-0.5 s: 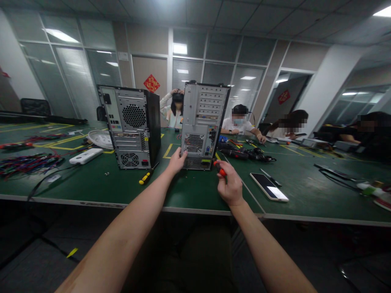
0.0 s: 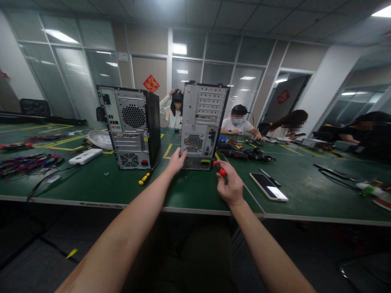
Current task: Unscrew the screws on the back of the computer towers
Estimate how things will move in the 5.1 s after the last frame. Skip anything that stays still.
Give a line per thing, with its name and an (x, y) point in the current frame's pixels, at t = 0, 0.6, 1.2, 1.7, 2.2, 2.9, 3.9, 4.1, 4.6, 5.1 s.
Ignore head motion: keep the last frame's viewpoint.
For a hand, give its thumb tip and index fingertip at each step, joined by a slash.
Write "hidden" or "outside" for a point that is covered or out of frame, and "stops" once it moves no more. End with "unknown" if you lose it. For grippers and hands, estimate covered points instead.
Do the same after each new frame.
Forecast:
red and black screwdriver: (218, 166) (218, 171) stops
right hand: (219, 174)/(219, 163) (218, 176)/(218, 173) (217, 169)/(220, 172) (220, 172)/(216, 175) (221, 170)/(220, 174) (219, 178)/(222, 175) (219, 172)/(219, 174) (219, 173)/(217, 177) (222, 170)/(220, 173) (219, 173)/(218, 177)

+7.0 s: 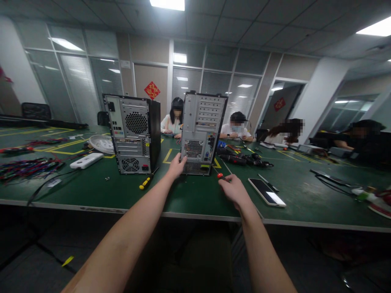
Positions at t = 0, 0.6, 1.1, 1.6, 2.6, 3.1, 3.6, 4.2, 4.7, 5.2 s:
red and black screwdriver: (220, 177) (220, 177) (220, 176) (221, 178) (220, 180) (203, 191) (202, 192) (204, 184) stops
right hand: (219, 180)/(222, 181) (219, 181)/(222, 182) (218, 177)/(220, 181) (218, 176)/(218, 182) (221, 178)/(218, 178) (205, 196)/(205, 194) (204, 197)/(203, 196) (206, 188)/(205, 187) stops

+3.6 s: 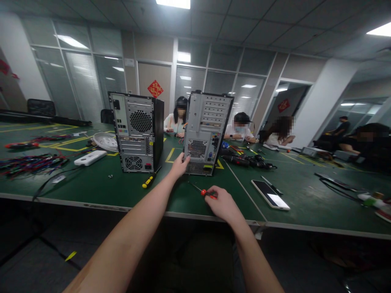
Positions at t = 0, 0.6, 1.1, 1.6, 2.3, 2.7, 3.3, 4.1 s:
red and black screwdriver: (205, 193) (206, 184) stops
left hand: (190, 156)/(189, 158) (185, 153)/(181, 157) (192, 160)/(194, 163) (194, 162)/(194, 162) (194, 160)/(195, 162) (195, 162)/(196, 165) (194, 162)/(196, 166) (181, 155)/(183, 156)
right hand: (207, 197)/(206, 196) (208, 189)/(208, 187) (207, 186)/(208, 185) (207, 187)/(208, 186) (207, 186)/(208, 186) (209, 188)/(209, 185) (207, 187)/(207, 185) (208, 184)/(207, 190)

